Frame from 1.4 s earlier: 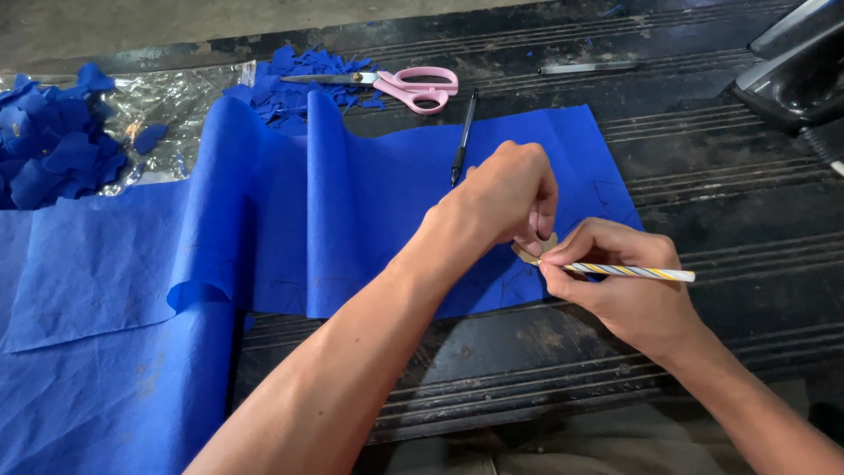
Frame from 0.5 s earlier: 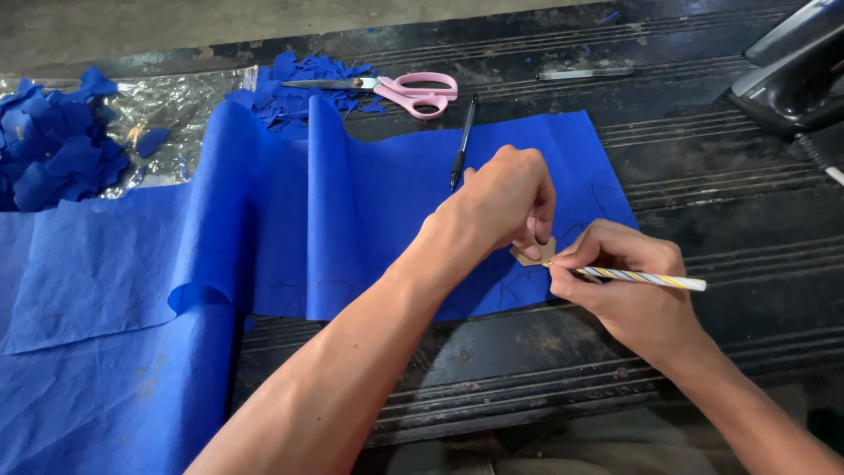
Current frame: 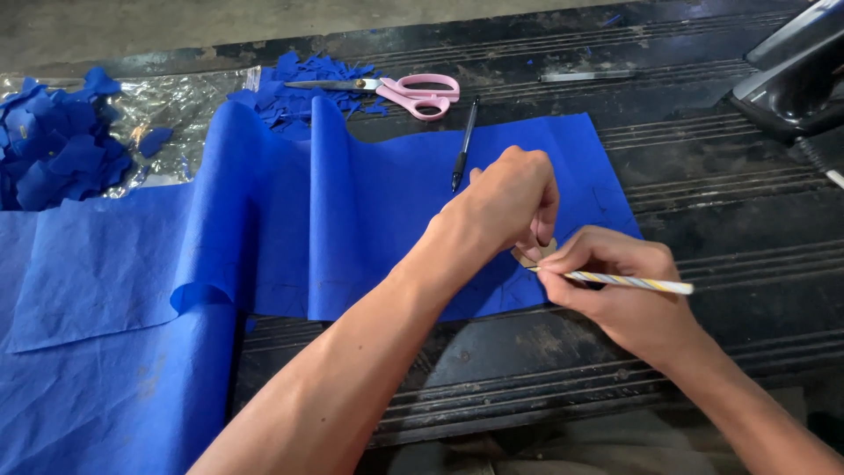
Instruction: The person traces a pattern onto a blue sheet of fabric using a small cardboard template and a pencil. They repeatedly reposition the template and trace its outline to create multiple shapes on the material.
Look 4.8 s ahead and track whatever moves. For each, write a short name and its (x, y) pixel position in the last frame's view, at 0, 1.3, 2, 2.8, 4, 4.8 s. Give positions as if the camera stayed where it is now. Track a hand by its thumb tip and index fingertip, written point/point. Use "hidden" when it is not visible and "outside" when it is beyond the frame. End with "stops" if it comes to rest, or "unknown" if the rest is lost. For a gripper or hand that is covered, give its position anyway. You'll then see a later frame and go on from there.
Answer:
yellow and white striped pencil: (615, 280) (616, 278) (629, 281) (623, 280) (664, 220) (639, 226)
left hand: (516, 245)/(535, 243) (516, 239)/(538, 245) (519, 249)/(539, 242) (516, 246)/(539, 244) (542, 257)/(535, 275) (552, 259)/(548, 268)
right hand: (542, 269)/(560, 281) (543, 270)/(556, 278) (554, 269)/(572, 277) (547, 272)/(565, 279) (593, 237)/(590, 220) (579, 252)/(582, 248)

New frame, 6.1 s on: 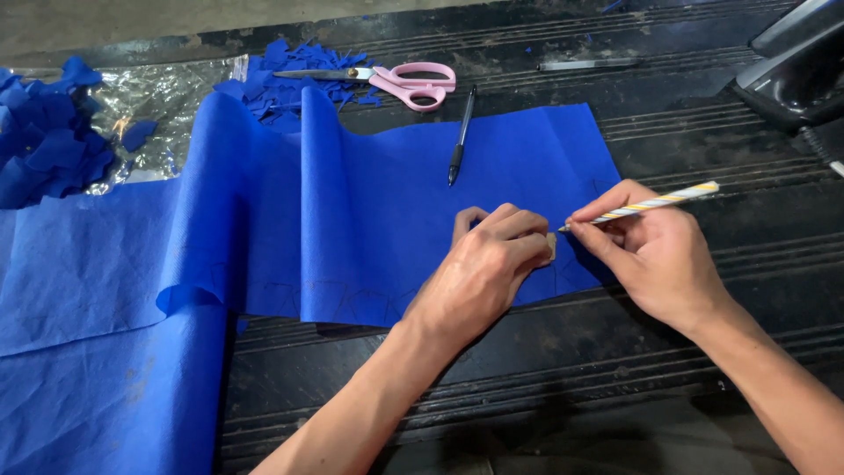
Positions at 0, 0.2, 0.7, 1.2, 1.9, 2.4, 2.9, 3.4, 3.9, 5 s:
yellow and white striped pencil: (638, 207) (632, 213) (635, 213) (633, 212) (632, 208) (626, 208) (623, 206) (626, 203) (611, 253) (619, 213)
left hand: (548, 252)/(546, 265) (546, 253)/(546, 263) (546, 254)/(548, 262) (549, 250)/(546, 260) (550, 251)/(546, 259) (553, 250)/(549, 258) (552, 252)/(547, 260) (551, 255)/(550, 261) (548, 266)/(552, 255) (539, 250)/(522, 263)
right hand: (575, 225)/(577, 223) (575, 239)/(576, 233) (577, 233)/(578, 229) (575, 231)/(575, 230) (575, 231)/(576, 227) (570, 244)/(572, 237) (574, 240)/(576, 231) (573, 233)/(577, 226) (589, 238)/(565, 239) (561, 223)/(553, 207)

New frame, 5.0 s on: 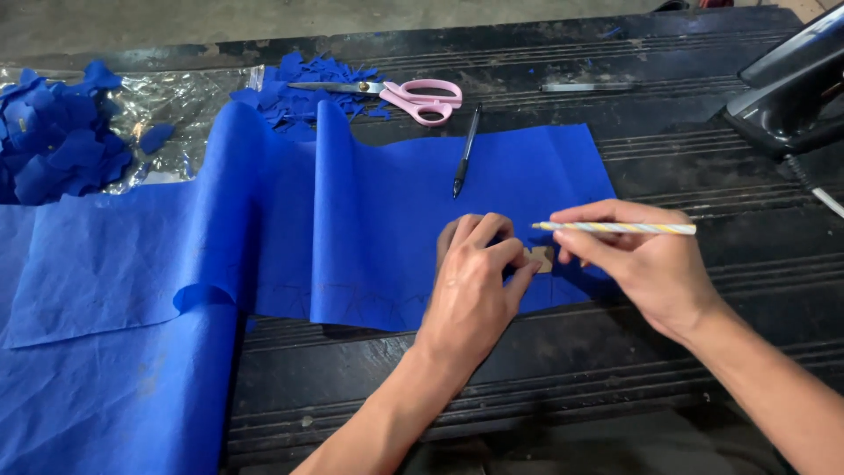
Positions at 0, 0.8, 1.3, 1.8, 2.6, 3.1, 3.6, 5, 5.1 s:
yellow and white striped pencil: (615, 228) (611, 239) (602, 245) (605, 250) (605, 247) (602, 249) (599, 252) (590, 211) (583, 207)
right hand: (560, 235)/(553, 220) (547, 245)/(549, 236) (538, 247)/(549, 242) (537, 245)/(551, 250) (540, 249)/(550, 244) (538, 247)/(554, 247) (530, 248)/(550, 247) (526, 245)/(548, 243) (521, 249)/(544, 245)

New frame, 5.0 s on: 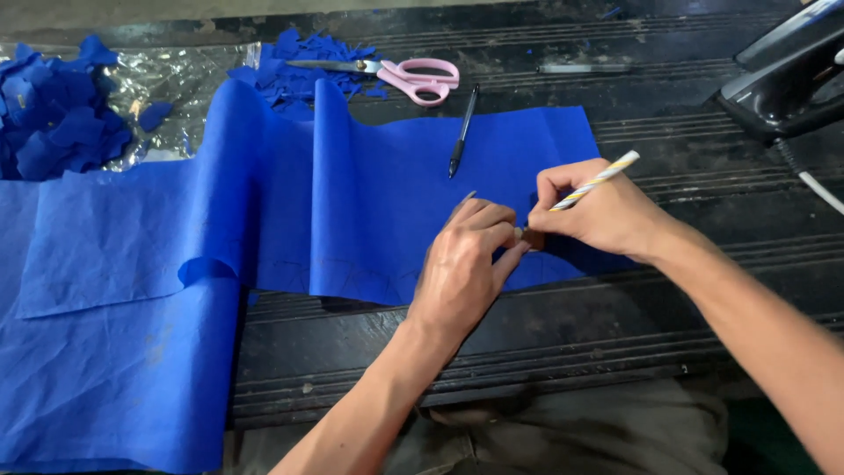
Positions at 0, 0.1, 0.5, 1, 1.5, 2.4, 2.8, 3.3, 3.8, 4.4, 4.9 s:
yellow and white striped pencil: (582, 191) (576, 188) (582, 189) (585, 194) (590, 198) (593, 200) (601, 200) (596, 202) (599, 203) (615, 198) (603, 200)
right hand: (519, 225)/(540, 223) (514, 229)/(537, 225) (519, 230)/(538, 218) (519, 235)/(534, 218) (523, 231)/(541, 216) (530, 227)/(544, 217) (534, 233)/(554, 219) (532, 232)/(547, 220) (533, 233)/(553, 221) (547, 230)/(571, 219) (535, 231)/(555, 220)

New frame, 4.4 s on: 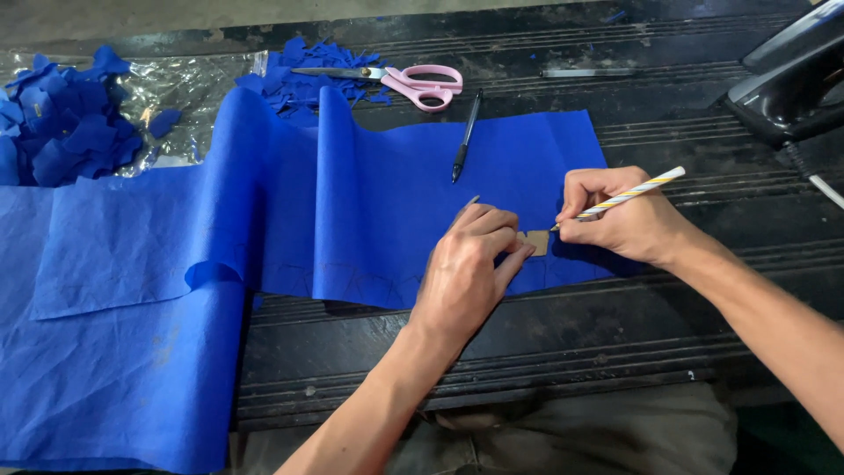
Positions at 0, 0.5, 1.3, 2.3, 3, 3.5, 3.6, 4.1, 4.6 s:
yellow and white striped pencil: (617, 199) (605, 201) (639, 199) (615, 286) (566, 275) (559, 284) (560, 289) stops
left hand: (533, 246)/(511, 257) (533, 247)/(509, 257) (533, 247)/(508, 258) (528, 251)/(542, 224) (525, 243)/(533, 192) (529, 242)/(543, 192) stops
right hand: (549, 232)/(573, 220) (537, 232)/(557, 221) (568, 209)/(580, 204) (575, 254)/(565, 242) (517, 256)/(518, 258) (517, 250)/(525, 259) (518, 252)/(525, 265) stops

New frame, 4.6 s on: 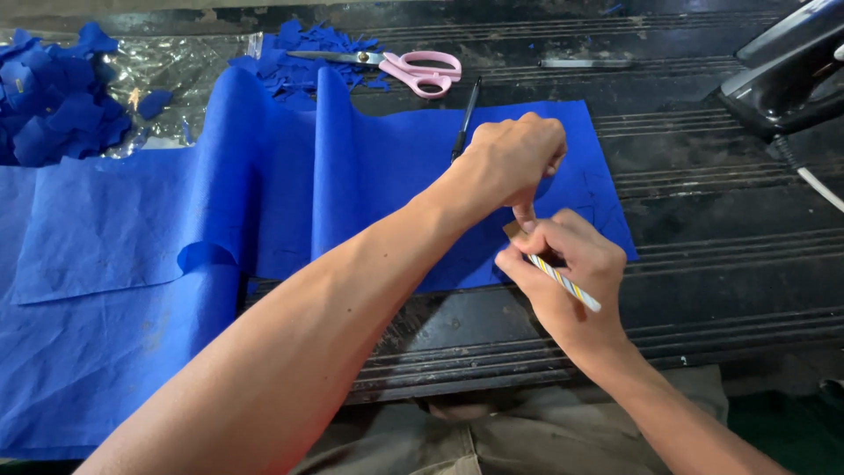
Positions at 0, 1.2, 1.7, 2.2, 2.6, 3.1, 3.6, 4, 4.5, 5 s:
yellow and white striped pencil: (557, 276) (563, 274) (620, 262) (596, 240) (594, 229) (618, 190) (571, 169) (559, 180) stops
left hand: (526, 226)/(544, 178) (525, 229)/(542, 179) (528, 235)/(536, 180) (512, 221)/(509, 189) (521, 229)/(511, 225) (530, 237)/(512, 258) (531, 241)/(512, 249) stops
right hand: (518, 233)/(529, 252) (522, 232)/(530, 249) (566, 222)/(567, 226) (542, 236)/(537, 223) (534, 238)/(533, 222) (570, 167)/(555, 137) (522, 201)/(520, 183) (515, 224)/(515, 203) stops

